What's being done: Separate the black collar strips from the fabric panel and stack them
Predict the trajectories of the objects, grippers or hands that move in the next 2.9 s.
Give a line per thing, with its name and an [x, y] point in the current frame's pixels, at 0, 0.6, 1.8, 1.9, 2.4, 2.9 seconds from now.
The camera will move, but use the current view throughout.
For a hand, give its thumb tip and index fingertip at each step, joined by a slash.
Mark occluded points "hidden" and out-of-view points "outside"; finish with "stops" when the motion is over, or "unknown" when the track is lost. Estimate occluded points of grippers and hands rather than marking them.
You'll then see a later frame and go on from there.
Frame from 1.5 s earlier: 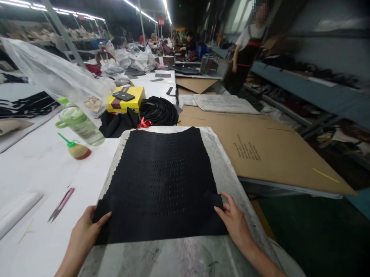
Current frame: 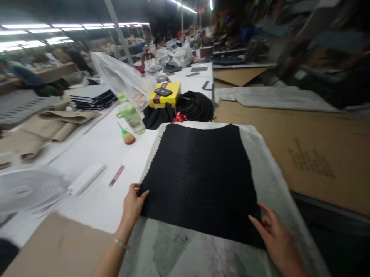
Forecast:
black curved collar strip: [198, 222] [202, 222] [193, 229] stops
left hand: [147, 190]/[142, 186] [165, 199]/[158, 189] [172, 218]/[175, 207] [175, 222]/[174, 208] outside outside

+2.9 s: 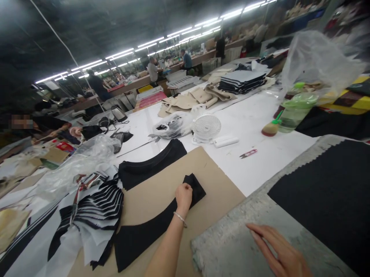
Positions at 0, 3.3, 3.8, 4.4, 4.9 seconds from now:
black curved collar strip: [155, 229] outside outside outside outside
left hand: [189, 189]/[192, 191] outside outside [123, 275]/[115, 276] outside

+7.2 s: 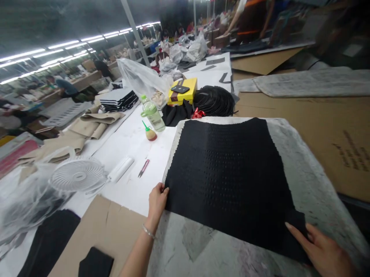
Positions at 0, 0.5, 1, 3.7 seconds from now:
black curved collar strip: [223, 227] [219, 220] [217, 221] hidden
black curved collar strip: [95, 263] hidden hidden outside
left hand: [166, 189]/[164, 192] [165, 188]/[164, 191] [173, 187]/[165, 181] outside

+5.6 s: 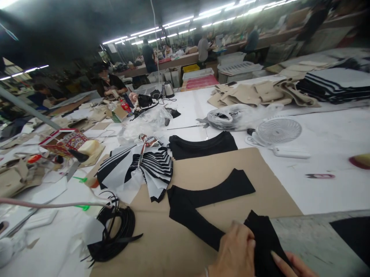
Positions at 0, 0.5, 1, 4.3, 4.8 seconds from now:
black curved collar strip: [211, 234] [230, 262] outside outside outside
left hand: [245, 237]/[250, 238] [179, 194]/[181, 195] [198, 221]/[192, 214] outside outside/[366, 231]

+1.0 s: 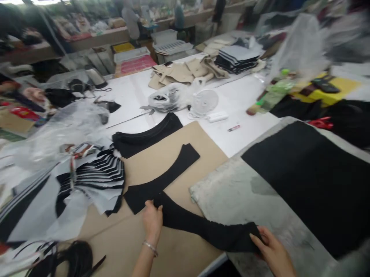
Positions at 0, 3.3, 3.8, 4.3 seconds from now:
black curved collar strip: [199, 226] [291, 203] [284, 201] [297, 200]
left hand: [159, 207]/[153, 204] [261, 156]/[255, 155] [259, 156]/[254, 153] [266, 156]/[251, 149]

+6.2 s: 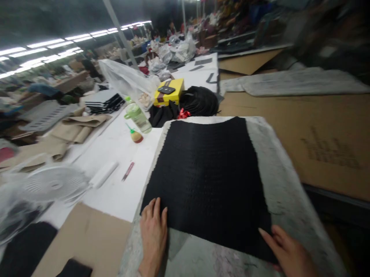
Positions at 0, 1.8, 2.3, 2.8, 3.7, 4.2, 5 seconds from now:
black curved collar strip: [202, 229] [187, 216] [187, 216] hidden hidden hidden hidden
black curved collar strip: [74, 269] [74, 269] outside outside outside outside hidden
left hand: [162, 210]/[157, 200] [106, 254]/[106, 243] outside unknown

